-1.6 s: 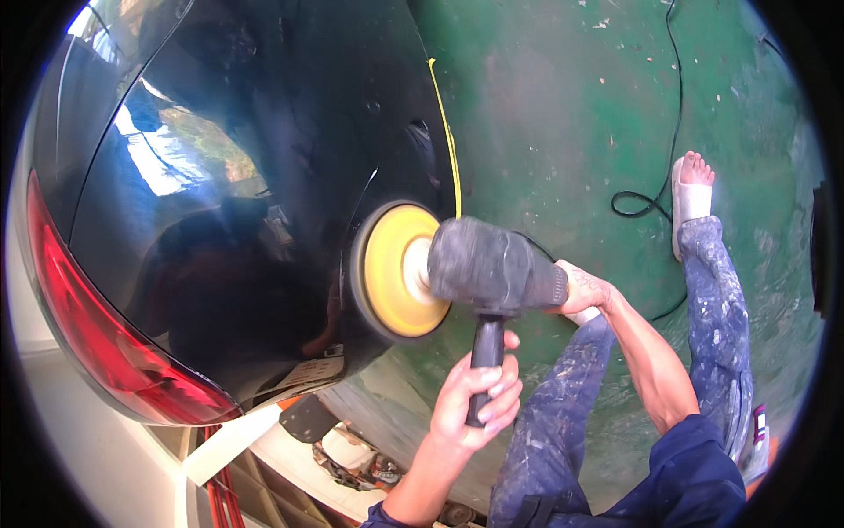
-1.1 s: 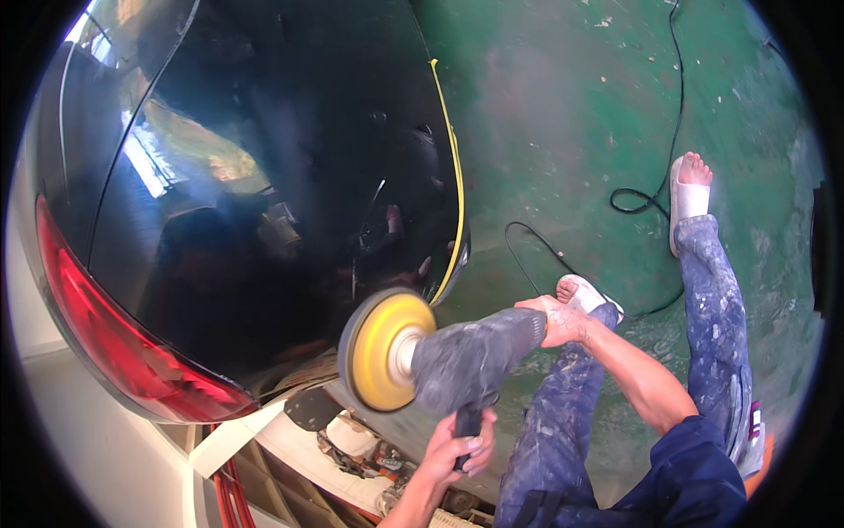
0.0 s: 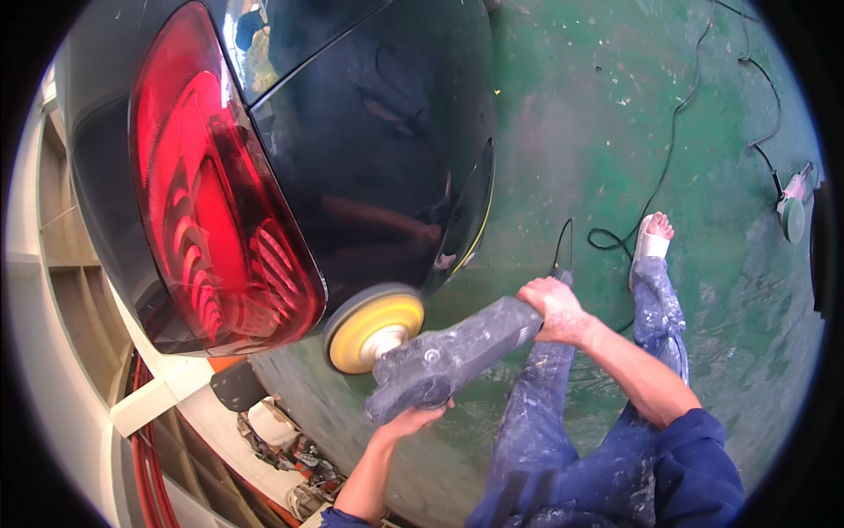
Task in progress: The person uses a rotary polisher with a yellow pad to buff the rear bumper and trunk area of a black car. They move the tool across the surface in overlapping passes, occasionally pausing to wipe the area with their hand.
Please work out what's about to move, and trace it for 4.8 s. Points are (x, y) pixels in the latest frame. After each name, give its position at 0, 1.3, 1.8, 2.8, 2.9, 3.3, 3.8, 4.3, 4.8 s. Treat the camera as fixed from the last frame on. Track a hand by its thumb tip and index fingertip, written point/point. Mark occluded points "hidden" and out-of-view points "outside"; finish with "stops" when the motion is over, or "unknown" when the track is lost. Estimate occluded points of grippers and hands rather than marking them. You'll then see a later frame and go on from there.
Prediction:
rotary polisher with yellow pad: (430, 363) (436, 373) (390, 431) (348, 338) (345, 355) (417, 454) (331, 117) (444, 403) outside
left hand: (443, 410)/(448, 404) (470, 459)/(472, 451) (447, 516)/(453, 506) outside outside outside/(464, 527) unknown
right hand: (530, 328)/(523, 302) (555, 326)/(547, 294) (573, 351)/(563, 309) (665, 120)/(597, 9) (640, 134)/(578, 23) (582, 333)/(560, 271) (662, 96)/(632, 39) (580, 321)/(565, 268) (602, 137)/(587, 111)

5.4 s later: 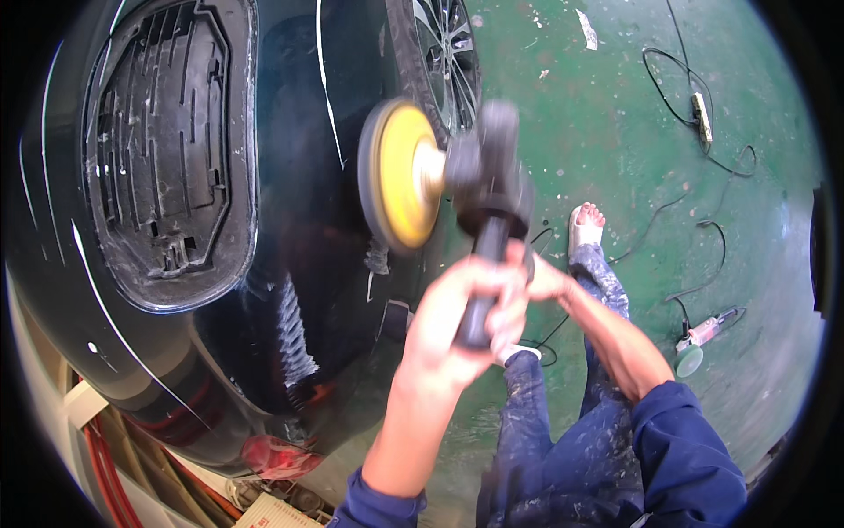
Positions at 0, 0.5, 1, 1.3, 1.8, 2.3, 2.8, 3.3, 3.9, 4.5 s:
rotary polisher with yellow pad: (485, 182) (476, 228) (483, 202) (484, 207) (459, 292) (445, 384) (491, 221) (419, 423) (430, 372) (436, 340)
left hand: (502, 273)/(515, 259) (477, 351)/(501, 317) (483, 297)/(513, 277) (490, 311)/(518, 289) (454, 394)/(484, 362) (432, 473)/(458, 446) (474, 339)/(498, 318) (395, 503)/(421, 476) (403, 491)/(434, 457) (432, 464)/(450, 429)
right hand: (500, 299)/(488, 257) (483, 328)/(469, 297) (490, 317)/(481, 293) (480, 331)/(467, 300) (478, 355)/(470, 333) (467, 413)/(453, 393) (502, 314)/(494, 292) (449, 420)/(442, 402) (494, 379)/(489, 352) (514, 341)/(507, 321)

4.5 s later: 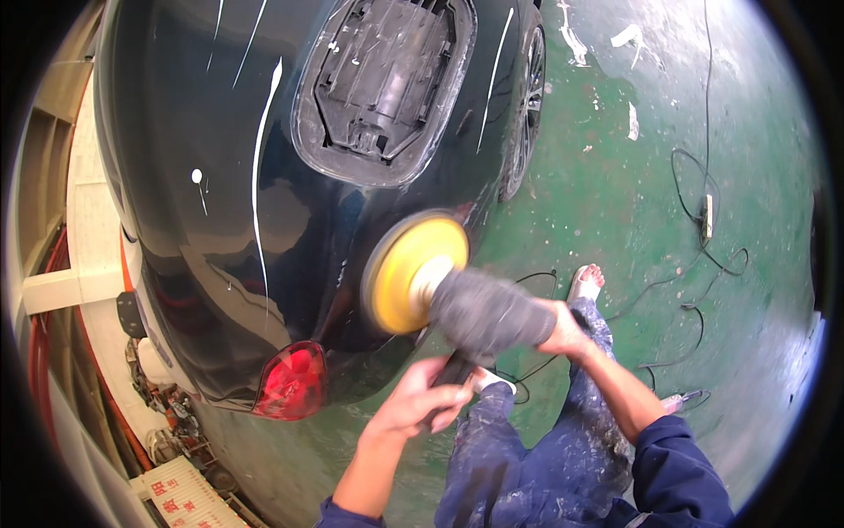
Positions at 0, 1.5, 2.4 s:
rotary polisher with yellow pad: (475, 310) (367, 416) (371, 213)
left hand: (468, 394)/(479, 375) (371, 447)/(361, 451) (373, 266)/(349, 274)
right hand: (523, 337)/(522, 319) (494, 403)/(485, 373) (575, 168)/(549, 137)

